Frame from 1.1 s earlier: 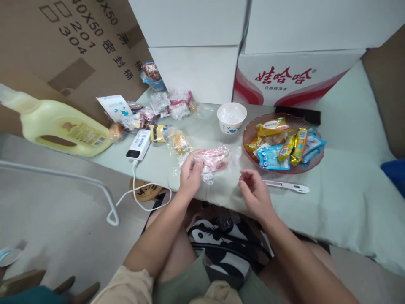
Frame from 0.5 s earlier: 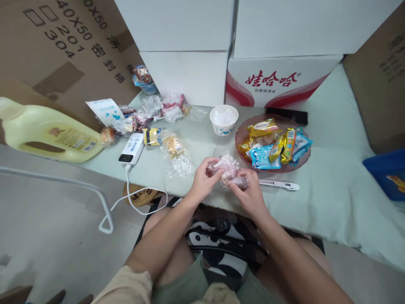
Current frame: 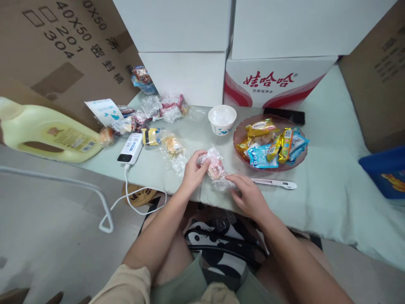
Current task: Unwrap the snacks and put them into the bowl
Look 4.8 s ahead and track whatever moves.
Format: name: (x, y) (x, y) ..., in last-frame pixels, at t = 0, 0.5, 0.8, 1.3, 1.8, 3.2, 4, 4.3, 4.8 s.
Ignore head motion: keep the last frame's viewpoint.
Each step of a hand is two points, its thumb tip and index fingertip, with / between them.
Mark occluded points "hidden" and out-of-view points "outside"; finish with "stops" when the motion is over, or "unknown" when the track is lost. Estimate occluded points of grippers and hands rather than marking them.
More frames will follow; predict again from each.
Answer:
pink snack in clear plastic wrap: (216, 169) (230, 170) (230, 168) (226, 172) (210, 158) (217, 158) (223, 164) (225, 166) (227, 178)
white utility knife: (275, 183) (275, 183) (275, 183) (275, 183) (268, 181) (229, 173) (245, 180) (274, 183) (285, 190)
left hand: (210, 160)/(208, 154) (234, 197)/(234, 169) (228, 177)/(230, 170) (224, 172)/(227, 165) (206, 159)/(205, 155) (214, 164)/(212, 156) unknown
right hand: (232, 188)/(223, 179) (230, 182)/(225, 182) (235, 179)/(237, 174) (230, 181)/(226, 170) (270, 187)/(264, 178) (228, 175)/(224, 166) (246, 186)/(243, 177) (277, 188)/(273, 183) (245, 194)/(238, 189)

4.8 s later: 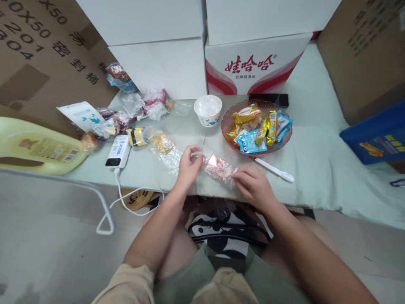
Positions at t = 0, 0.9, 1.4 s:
pink snack in clear plastic wrap: (219, 167) (234, 173) (207, 168)
left hand: (202, 156)/(200, 151) (221, 180)/(220, 174) (195, 154)/(191, 164)
right hand: (237, 180)/(231, 176) (237, 187)/(228, 178) (221, 175)/(225, 157)

